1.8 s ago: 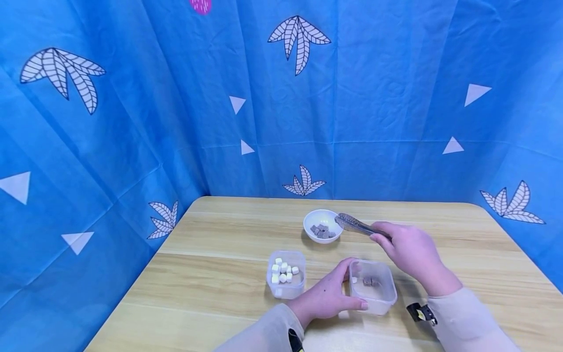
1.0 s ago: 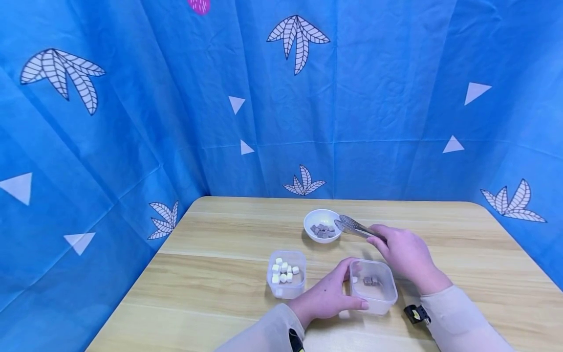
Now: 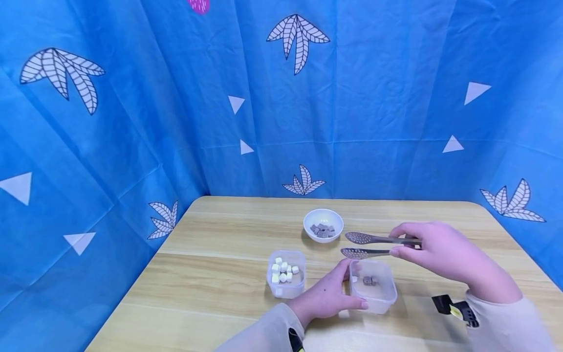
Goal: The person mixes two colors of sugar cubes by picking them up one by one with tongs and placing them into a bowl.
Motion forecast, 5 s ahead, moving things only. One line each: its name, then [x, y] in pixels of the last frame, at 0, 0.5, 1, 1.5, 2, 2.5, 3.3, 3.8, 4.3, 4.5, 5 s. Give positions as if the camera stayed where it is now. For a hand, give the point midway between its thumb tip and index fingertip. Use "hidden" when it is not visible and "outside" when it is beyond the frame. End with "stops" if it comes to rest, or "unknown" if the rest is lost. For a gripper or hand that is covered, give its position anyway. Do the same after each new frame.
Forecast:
metal tongs: [384, 245] [393, 265] [386, 275] [384, 278] [382, 280] [387, 278] stops
brown sugar cube: [374, 281] [374, 281] hidden hidden hidden hidden hidden hidden hidden hidden [361, 280]
right hand: [387, 247] [396, 268] [388, 279] [386, 284] [387, 286] [392, 284] stops

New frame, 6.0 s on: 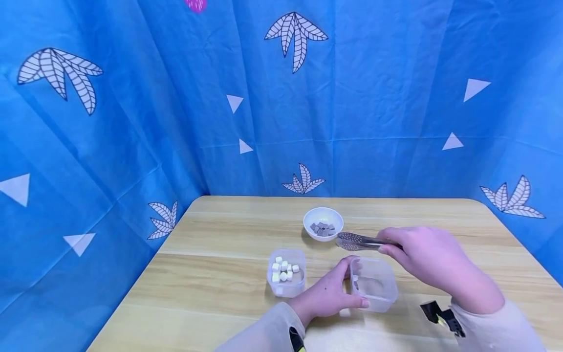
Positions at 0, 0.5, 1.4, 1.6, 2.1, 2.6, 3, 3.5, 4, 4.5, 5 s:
metal tongs: [369, 242] [363, 232] [361, 229] [364, 233] [394, 257] [385, 274] [381, 276] [381, 278] [387, 256] [368, 225] [360, 226]
brown sugar cube: [340, 242] [335, 227] [332, 232] [332, 232] [332, 232] hidden hidden hidden hidden hidden hidden
brown sugar cube: [356, 285] [356, 285] [356, 285] [356, 285] [356, 285] [356, 285] [357, 285] [357, 286] [356, 259] [338, 218] [335, 219]
right hand: [375, 247] [369, 238] [364, 236] [369, 237] [397, 258] [388, 277] [383, 279] [388, 286] [392, 261] [374, 232] [365, 234]

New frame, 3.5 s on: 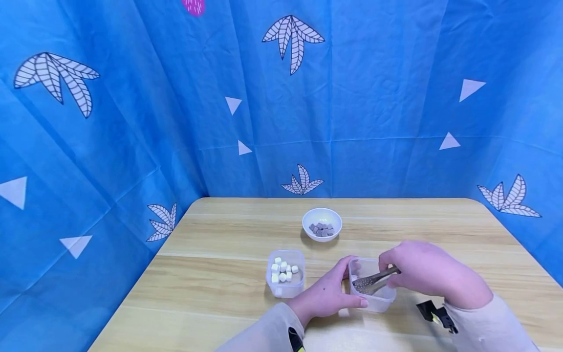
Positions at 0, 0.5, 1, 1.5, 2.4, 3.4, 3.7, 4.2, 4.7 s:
metal tongs: [380, 278] [385, 256] [366, 224] [359, 226] [372, 218] [337, 237] [314, 247] [301, 259] [300, 259]
brown sugar cube: [356, 286] [355, 259] [336, 218] [334, 220] hidden hidden hidden hidden hidden
left hand: [362, 280] [362, 278] [362, 280] [361, 279] [355, 272] [275, 267] stops
right hand: [386, 285] [390, 260] [373, 232] [363, 233] [377, 224] [340, 241] [316, 249] [303, 262] [302, 264]

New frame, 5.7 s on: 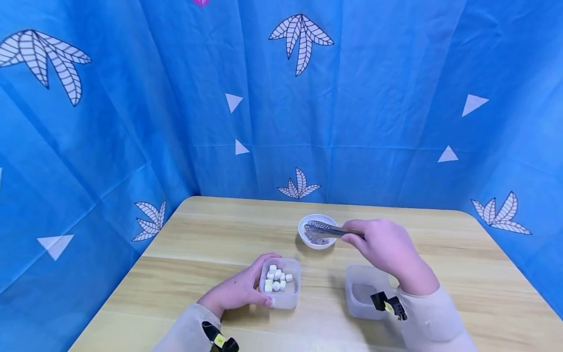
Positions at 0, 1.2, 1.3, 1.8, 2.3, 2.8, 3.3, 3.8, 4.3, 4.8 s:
metal tongs: [335, 232] [340, 233] [337, 235] [314, 257] [299, 269] [296, 272] [298, 264] [315, 242] [336, 232] [339, 235]
white sugar cube: [309, 229] hidden hidden [324, 233] stops
white sugar cube: [273, 268] [273, 268] [273, 268] [273, 268] [273, 268] [271, 268] [269, 267] [287, 241] [310, 230] hidden
right hand: [339, 238] [344, 239] [339, 240] [316, 258] [301, 274] [299, 278] [302, 271] [321, 246] [340, 237] [342, 240]

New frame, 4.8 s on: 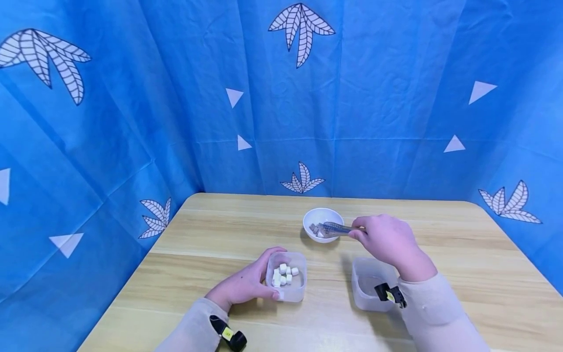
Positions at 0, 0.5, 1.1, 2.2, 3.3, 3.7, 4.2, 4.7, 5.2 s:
metal tongs: [345, 230] [331, 233] [307, 265] [300, 270] [329, 235] [349, 225] [353, 227] [347, 231] [327, 248]
white sugar cube: hidden hidden hidden [277, 272] [301, 235] [324, 223] [330, 237] stops
right hand: [347, 235] [334, 237] [311, 266] [305, 276] [333, 238] [353, 228] [357, 231] [349, 233] [330, 248]

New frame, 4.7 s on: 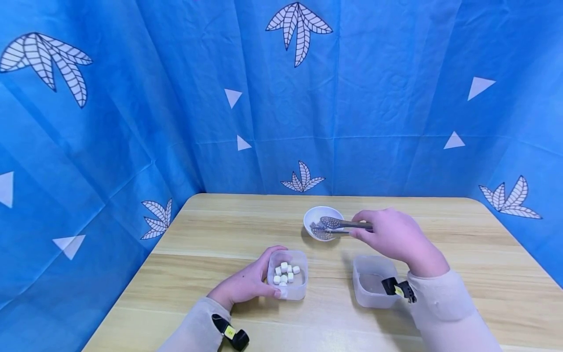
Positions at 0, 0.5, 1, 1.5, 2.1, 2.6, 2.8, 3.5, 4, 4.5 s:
metal tongs: [346, 229] [326, 245] [306, 266] [302, 272] [302, 274] [302, 264] [300, 268] [301, 266] [303, 265] [316, 245]
white sugar cube: hidden hidden hidden hidden hidden hidden [279, 271] [279, 271] [280, 268] [289, 244]
right hand: [349, 230] [329, 245] [309, 269] [304, 274] [304, 277] [305, 268] [302, 274] [303, 270] [305, 271] [318, 247]

